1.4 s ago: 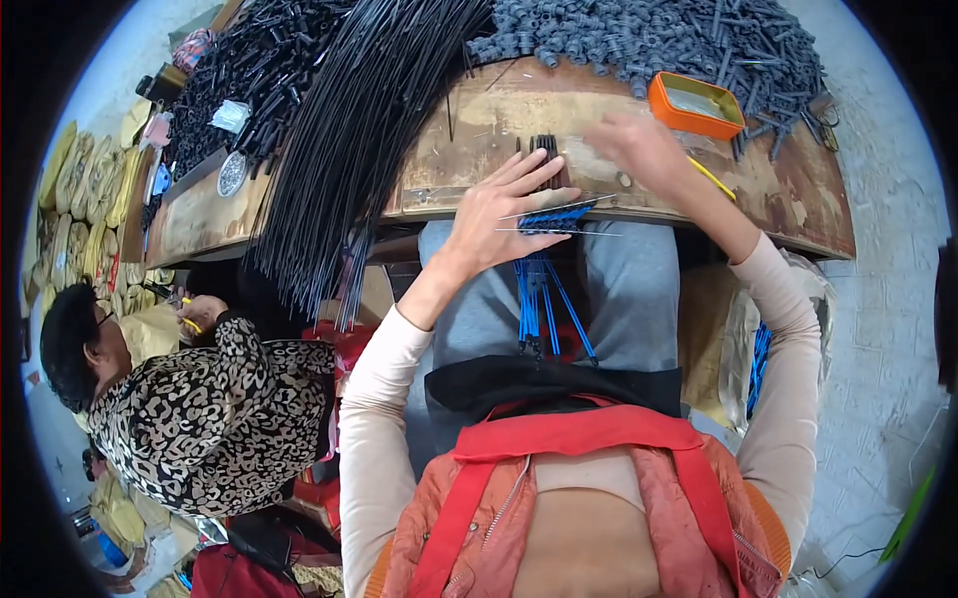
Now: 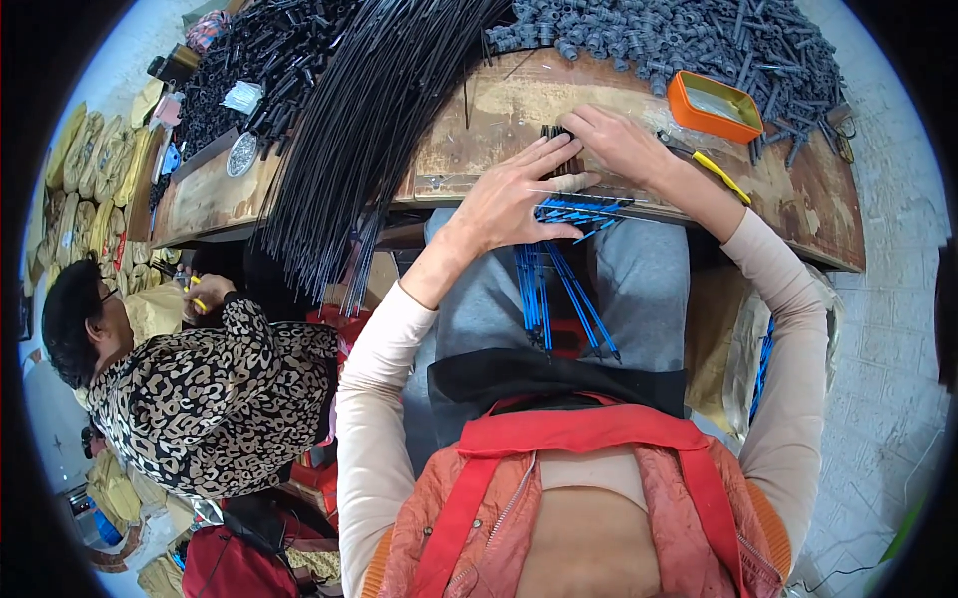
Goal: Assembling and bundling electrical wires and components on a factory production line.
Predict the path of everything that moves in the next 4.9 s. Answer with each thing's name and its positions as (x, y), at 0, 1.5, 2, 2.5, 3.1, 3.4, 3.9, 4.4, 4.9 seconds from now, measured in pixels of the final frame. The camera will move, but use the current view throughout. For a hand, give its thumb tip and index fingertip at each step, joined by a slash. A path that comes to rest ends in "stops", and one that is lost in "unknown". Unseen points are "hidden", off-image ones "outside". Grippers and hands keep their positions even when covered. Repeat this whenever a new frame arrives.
bundle of blue and black umbrella ribs: (554, 236) (559, 226) (610, 255) (611, 267) (612, 267) (615, 239) (591, 234) (591, 236) (599, 236)
gray notched plastic hub: hidden hidden hidden hidden (567, 56) (558, 77) (537, 130) (546, 116) (563, 121)
left hand: (575, 228)/(598, 177) (565, 216)/(588, 171) (609, 283)/(614, 258) (613, 303)/(620, 247) (573, 69)/(567, 50) (575, 105)/(567, 100) (525, 108)/(540, 95) (533, 115)/(541, 88) (548, 127)/(551, 93)
right hand: (584, 144)/(569, 125) (545, 224)/(540, 179) (606, 253)/(593, 215) (607, 248)/(600, 220) (590, 251)/(581, 223) (594, 226)/(584, 195) (580, 200)/(567, 178) (590, 208)/(567, 184) (597, 215)/(573, 187)

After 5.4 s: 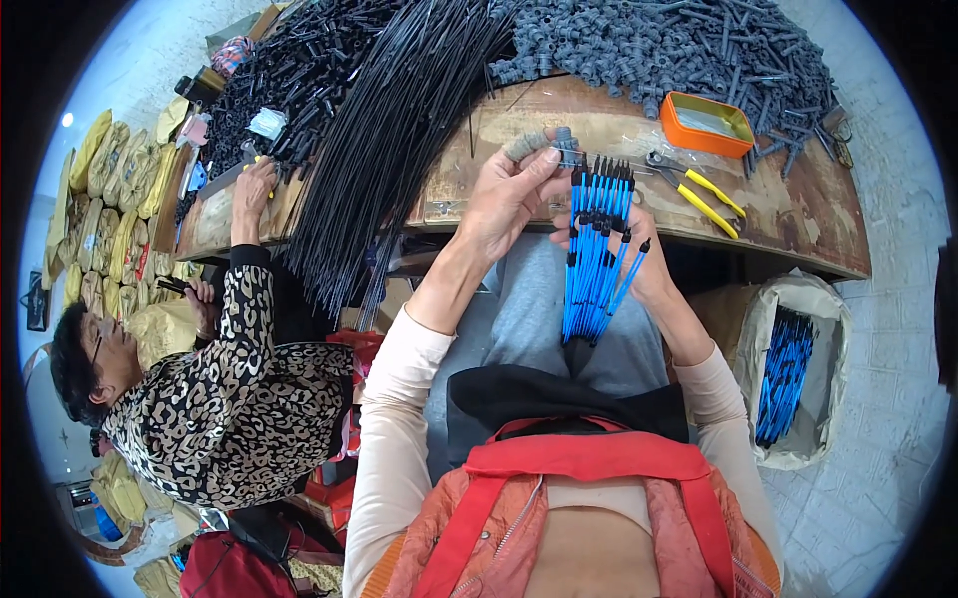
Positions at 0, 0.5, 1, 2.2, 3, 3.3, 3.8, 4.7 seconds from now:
bundle of blue and black umbrella ribs: (597, 248) (593, 246) (592, 242) (589, 245) (601, 258) (600, 259) (605, 261) (603, 303)
gray notched plastic hub: (564, 147) (560, 141) (559, 140) (562, 138) (590, 142) (590, 146) (597, 148) (592, 193)
left hand: (548, 151)/(561, 137) (544, 146)/(553, 129) (531, 146)/(551, 132) (565, 157)/(553, 129) (586, 166)/(578, 134) (588, 166)/(581, 136) (582, 160)/(593, 143) (580, 209)/(597, 186)
right hand: (592, 226)/(571, 200) (596, 222)/(571, 195) (599, 219)/(566, 198) (584, 217)/(592, 190) (603, 229)/(592, 199) (605, 226)/(591, 198) (618, 223)/(594, 200) (621, 275)/(587, 242)

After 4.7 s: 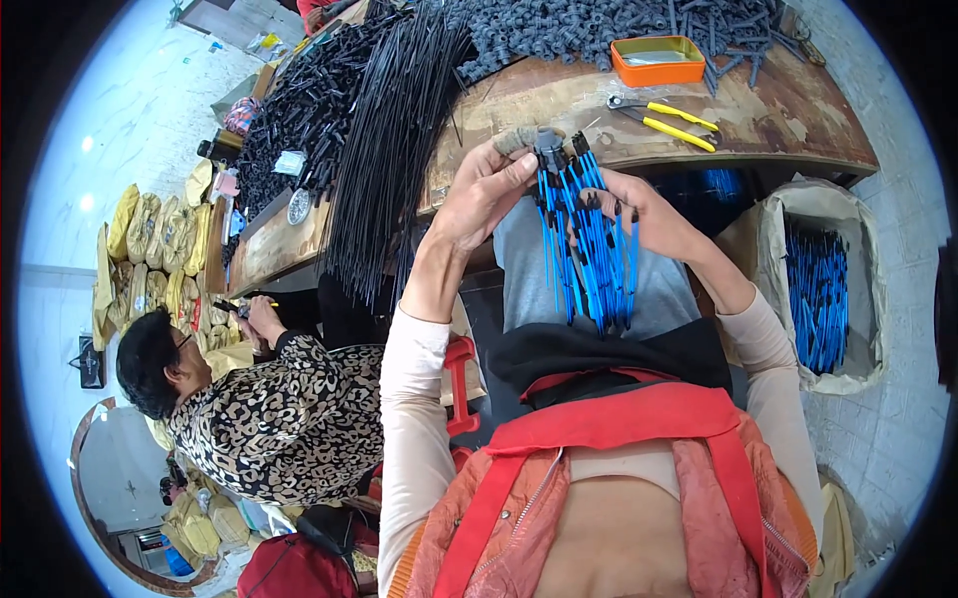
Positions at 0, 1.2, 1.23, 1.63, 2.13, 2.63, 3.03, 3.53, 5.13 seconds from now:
bundle of blue and black umbrella ribs: (588, 236) (588, 275) (586, 277) (569, 299) (574, 301) (571, 286) (578, 300) (573, 301) (530, 324)
gray notched plastic hub: (546, 144) (554, 197) (553, 198) (523, 228) (524, 229) (525, 208) (538, 226) (527, 228) (482, 269)
left hand: (537, 158)/(553, 138) (543, 209)/(541, 179) (541, 212)/(538, 181) (540, 254)/(531, 234) (545, 242)/(530, 227) (525, 232)/(539, 212) (547, 242)/(549, 225) (539, 244)/(545, 226) (514, 288)/(505, 262)
right hand: (602, 210)/(562, 188) (584, 258)/(570, 247) (585, 255)/(572, 244) (564, 277)/(568, 267) (563, 278)/(567, 262) (561, 274)/(560, 273) (563, 284)/(567, 286) (576, 273)/(573, 269) (536, 299)/(527, 289)

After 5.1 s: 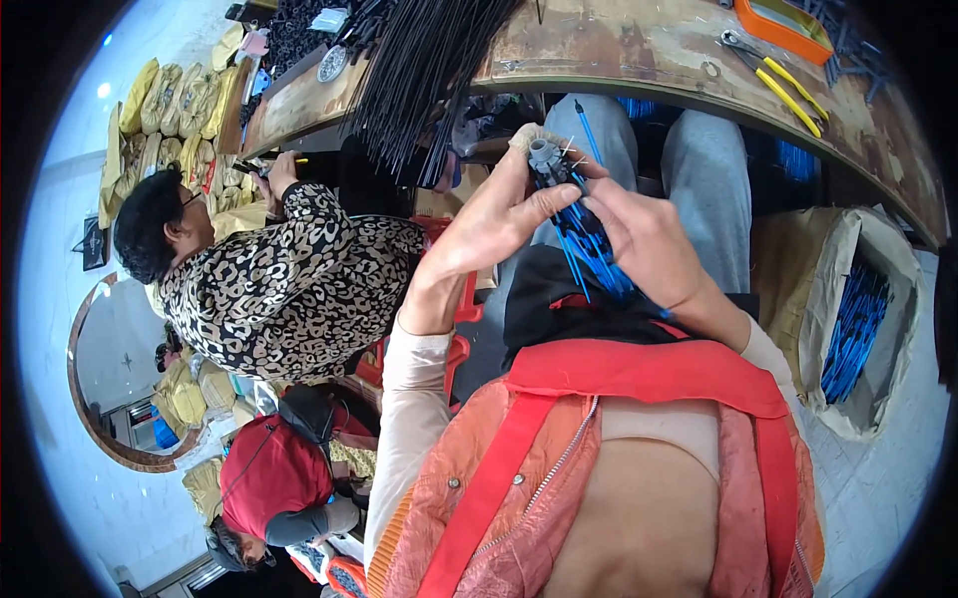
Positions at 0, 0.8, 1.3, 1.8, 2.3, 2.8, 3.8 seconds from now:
bundle of blue and black umbrella ribs: (584, 236) (585, 252) (575, 253) (621, 258) (619, 258) (618, 270) (624, 279)
gray notched plastic hub: (545, 158) (522, 198) (520, 197) (626, 191) (627, 174) (630, 182) (639, 214)
yellow-handled pliers: (772, 76) (772, 76) (772, 76) (770, 77) (735, 153) (725, 183) (727, 271)
left hand: (578, 190)/(574, 158) (565, 211)/(556, 197) (556, 205)/(544, 194) (652, 217)/(643, 199) (661, 208)/(645, 187) (660, 216)/(642, 190) (685, 271)/(693, 216)
right hand: (597, 209)/(589, 196) (585, 219)/(581, 205) (580, 226)/(571, 211) (783, 105)/(794, 78) (737, 175)/(722, 145) (753, 197)/(700, 143) (727, 311)/(724, 258)

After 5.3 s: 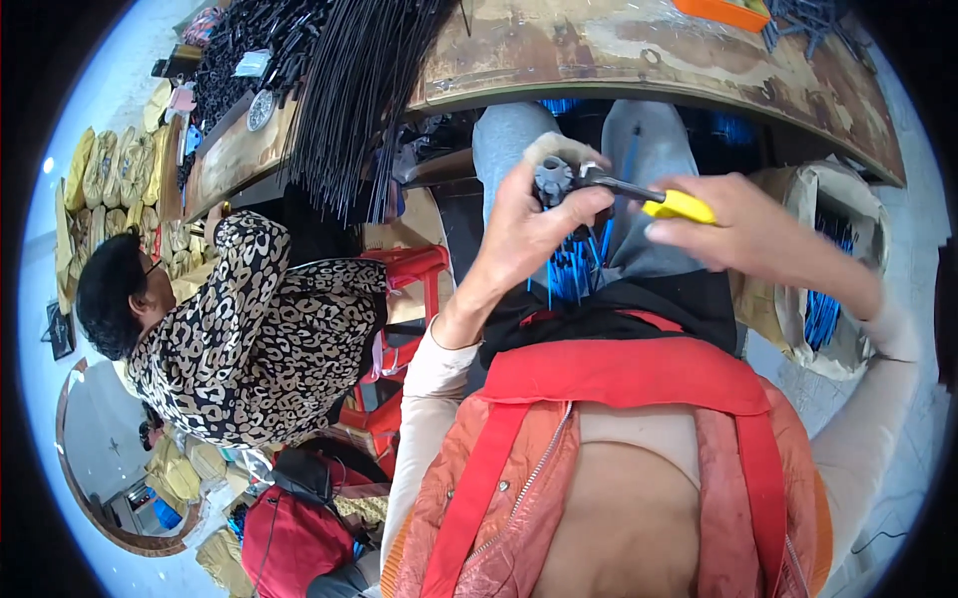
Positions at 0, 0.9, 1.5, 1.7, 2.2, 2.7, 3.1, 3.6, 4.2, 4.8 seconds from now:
bundle of blue and black umbrella ribs: (572, 257) (567, 257) (577, 260) (577, 276) (568, 284) (571, 286) (570, 275) (574, 298) (575, 269) (601, 120)
gray notched plastic hub: (552, 176) (547, 173) (574, 178) (584, 209) (561, 210) (566, 217) (558, 203) (562, 224) (551, 189) hidden
yellow-handled pliers: (662, 202) (661, 213) (689, 215) (690, 272) (673, 274) (666, 278) (655, 255) (672, 274) (652, 211) (714, 45)
left hand: (615, 201)/(597, 176) (611, 226)/(594, 182) (633, 240)/(624, 180) (630, 275)/(638, 216) (612, 280)/(618, 217) (611, 280)/(617, 226) (609, 258)/(602, 210) (619, 285)/(602, 246) (601, 211)/(587, 184) (428, 69)/(462, 72)
right hand: (665, 228)/(661, 230) (663, 231)/(636, 187) (713, 245)/(692, 189) (696, 321)/(685, 282) (697, 324)/(673, 297) (679, 335)/(673, 308) (647, 274)/(664, 287) (660, 296)/(693, 325) (677, 258)/(688, 231) (657, 163)/(657, 48)

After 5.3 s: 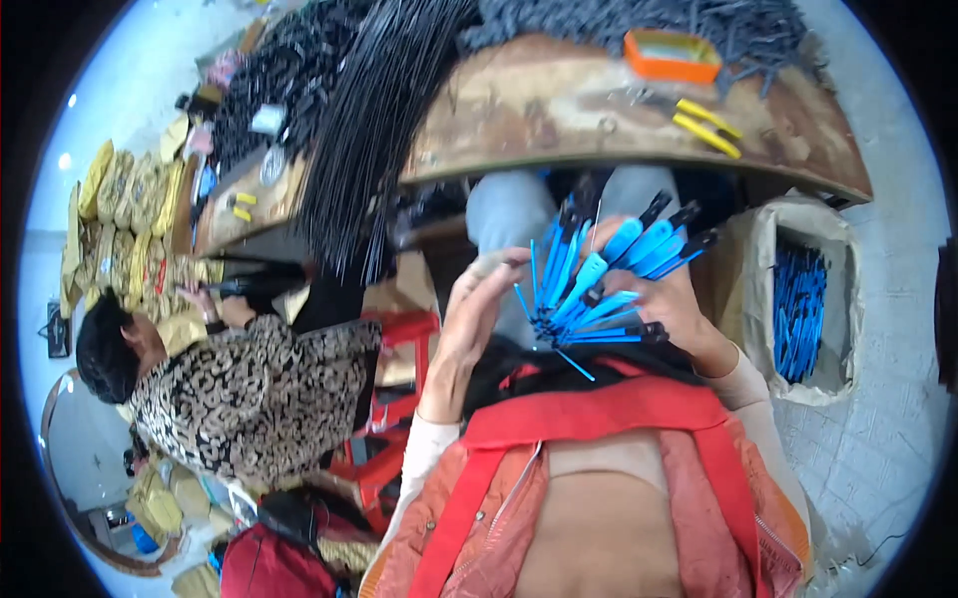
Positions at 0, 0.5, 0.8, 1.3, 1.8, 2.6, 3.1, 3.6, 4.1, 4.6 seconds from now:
bundle of blue and black umbrella ribs: (599, 278) (557, 330) (554, 314) (553, 296) (553, 317) (544, 355) (574, 338) (513, 314) (539, 312) (582, 394)
gray plastic runner tube: hidden hidden hidden hidden hidden hidden hidden hidden (743, 48) (551, 358)
left hand: (506, 274)/(523, 257) (528, 324)/(533, 304) (540, 313)/(548, 292) (535, 276)/(537, 287) (542, 319)/(546, 315) (496, 337)/(526, 328) (566, 350)/(569, 314) (490, 330)/(494, 303) (515, 331)/(529, 292) (567, 407)/(559, 368)
right hand: (604, 287)/(592, 260) (553, 337)/(551, 311) (554, 333)/(557, 275) (567, 299)/(563, 281) (575, 326)/(570, 318) (568, 350)/(561, 339) (588, 335)/(578, 324) (765, 105)/(758, 96) (771, 92)/(759, 69) (574, 341)/(570, 331)

